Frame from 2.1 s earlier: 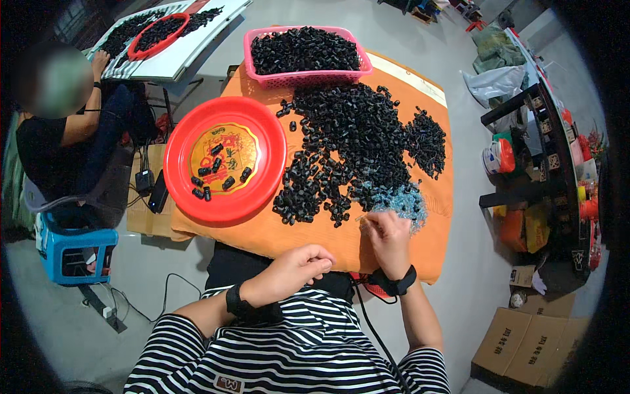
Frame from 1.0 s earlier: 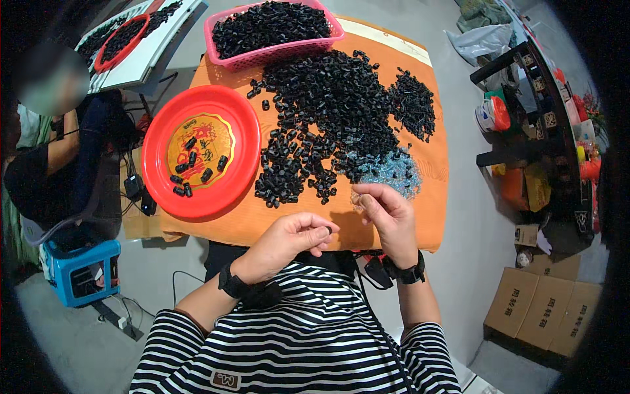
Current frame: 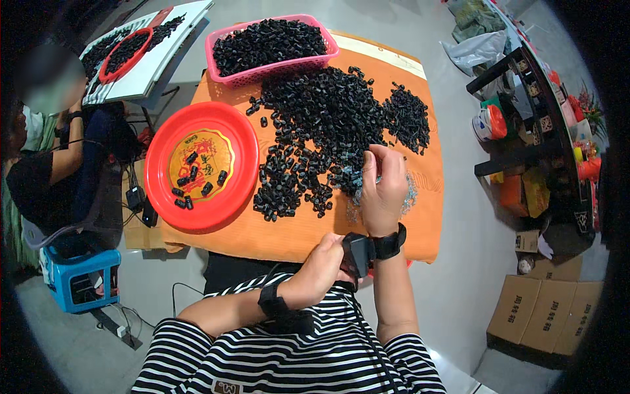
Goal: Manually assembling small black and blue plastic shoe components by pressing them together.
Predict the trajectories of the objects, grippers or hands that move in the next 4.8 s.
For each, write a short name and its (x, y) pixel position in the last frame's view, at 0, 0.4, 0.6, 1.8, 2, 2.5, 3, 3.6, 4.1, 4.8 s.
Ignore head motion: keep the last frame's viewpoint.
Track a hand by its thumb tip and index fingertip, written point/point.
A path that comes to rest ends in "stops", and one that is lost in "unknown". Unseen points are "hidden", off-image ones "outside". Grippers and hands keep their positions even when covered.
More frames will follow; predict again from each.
small black plastic piece: hidden hidden hidden (331, 229) (329, 231) (322, 243) (323, 242) (324, 236) (326, 238) (329, 247)
left hand: (343, 241)/(358, 245) (357, 244)/(365, 254) (334, 236)/(343, 238) (321, 231)/(328, 223) (325, 233)/(330, 225) (320, 247)/(324, 242) (321, 246)/(327, 240) (323, 243)/(327, 234) (324, 244)/(328, 240) (323, 237)/(329, 248)
right hand: (367, 155)/(373, 150) (370, 155)/(365, 153) (381, 173)/(373, 167) (340, 232)/(339, 225) (337, 235)/(337, 222) (355, 210)/(356, 201) (340, 211)/(340, 207) (335, 235)/(333, 228) (334, 247)/(331, 231) (326, 256)/(332, 237)

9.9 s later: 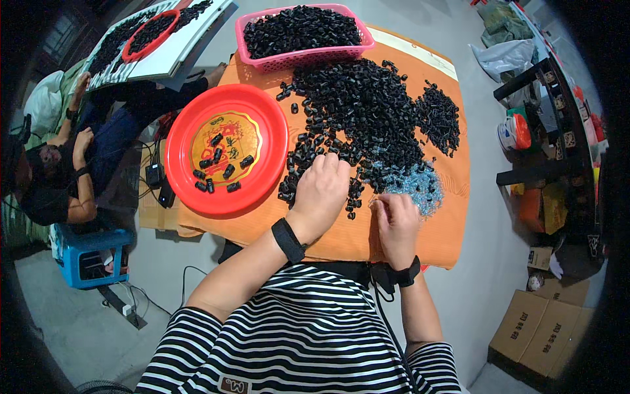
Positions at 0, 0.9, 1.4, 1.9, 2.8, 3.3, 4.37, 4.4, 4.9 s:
small black plastic piece: hidden hidden (349, 250) (345, 269) (336, 264) (342, 262) (342, 225) (339, 226) (338, 239)
translucent blue plastic pin: hidden hidden (362, 239) (355, 269) (352, 267) hidden hidden hidden hidden
left hand: (336, 180)/(340, 175) (343, 192)/(344, 177) (344, 248)/(351, 246) (340, 274)/(350, 261) (332, 262)/(344, 254) (338, 266)/(346, 253) (341, 231)/(346, 222) (339, 230)/(344, 222) (335, 244)/(341, 236)
right hand: (380, 204)/(384, 199) (378, 198)/(382, 197) (366, 242)/(367, 235) (358, 271)/(356, 268) (356, 270)/(357, 265) (352, 270)/(349, 264) (373, 214)/(371, 204) (376, 207)/(375, 198) (353, 221)/(357, 215)

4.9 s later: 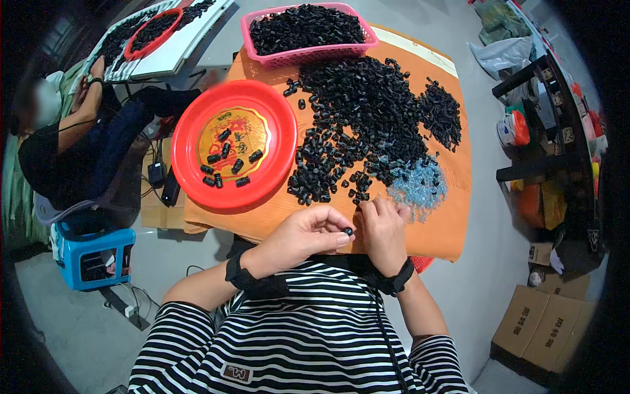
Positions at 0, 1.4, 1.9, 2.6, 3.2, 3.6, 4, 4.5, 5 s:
small black plastic piece: (348, 231) (358, 226) (356, 225) (356, 227) (354, 235) (353, 242) (354, 234) (352, 243) (354, 243)
left hand: (345, 237)/(351, 228) (356, 232)/(360, 228) (352, 228)/(355, 229) (351, 225)/(356, 231) (349, 228)/(352, 242) (352, 235)/(354, 247) (352, 233)/(349, 243) (351, 233)/(352, 246) (352, 231)/(356, 249)
right hand: (360, 214)/(364, 209) (363, 219)/(364, 219) (361, 229)/(358, 222) (351, 243)/(360, 219) (349, 245)/(361, 221) (348, 251)/(358, 234) (345, 248)/(357, 230) (344, 251)/(357, 232) (348, 252)/(361, 228)

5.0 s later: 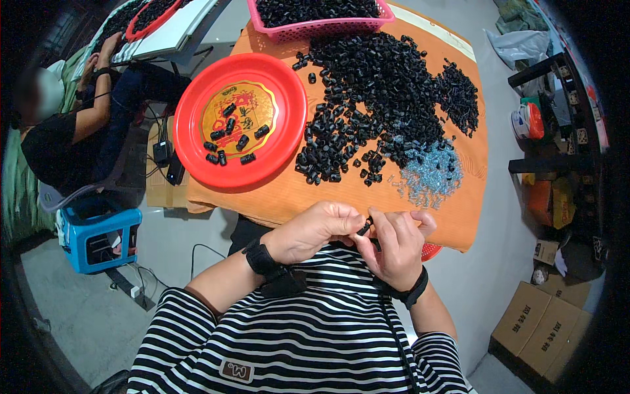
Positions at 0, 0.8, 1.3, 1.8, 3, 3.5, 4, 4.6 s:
small black plastic piece: (364, 228) (358, 216) (351, 202) (343, 197) hidden hidden hidden hidden
small black plastic piece: hidden hidden hidden hidden hidden hidden (367, 197) (365, 217)
translucent blue plastic pin: hidden hidden hidden (395, 185) (395, 186) (392, 189) (388, 192) (379, 202)
left hand: (363, 215)/(366, 233) (355, 212)/(359, 219) (344, 194)/(354, 204) (341, 189)/(355, 194) (341, 180)/(335, 172) (343, 182)/(336, 176) (360, 198)/(356, 197) (365, 211)/(372, 211)
right hand: (357, 236)/(373, 212) (389, 199)/(397, 185) (396, 181)/(398, 180) (400, 185)/(405, 182) (401, 192)/(404, 188) (397, 205)/(390, 187) (393, 195)/(395, 190) (383, 204)/(382, 197)

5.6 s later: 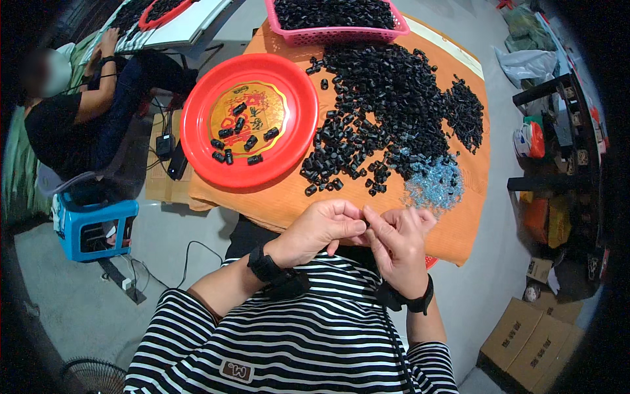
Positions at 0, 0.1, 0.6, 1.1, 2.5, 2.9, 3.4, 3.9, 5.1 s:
small black plastic piece: (366, 225) (363, 230) (355, 235) (347, 260) (352, 259) (352, 257) (351, 220) (365, 218) (362, 238)
small black plastic cap: hidden hidden hidden hidden hidden hidden (374, 193) (372, 215) hidden
left hand: (362, 220)/(365, 219) (360, 224)/(364, 225) (349, 228)/(352, 230) (345, 261)/(347, 258) (349, 260)/(352, 256) (351, 258)/(353, 255) (348, 222)/(355, 222) (365, 223)/(366, 217) (366, 222)/(361, 239)
right hand: (371, 233)/(368, 212) (368, 237)/(365, 218) (366, 226)/(365, 207) (329, 199)/(321, 179) (375, 201)/(375, 184) (366, 207)/(365, 193) (378, 202)/(378, 185) (374, 221)/(374, 206) (356, 242)/(369, 224)

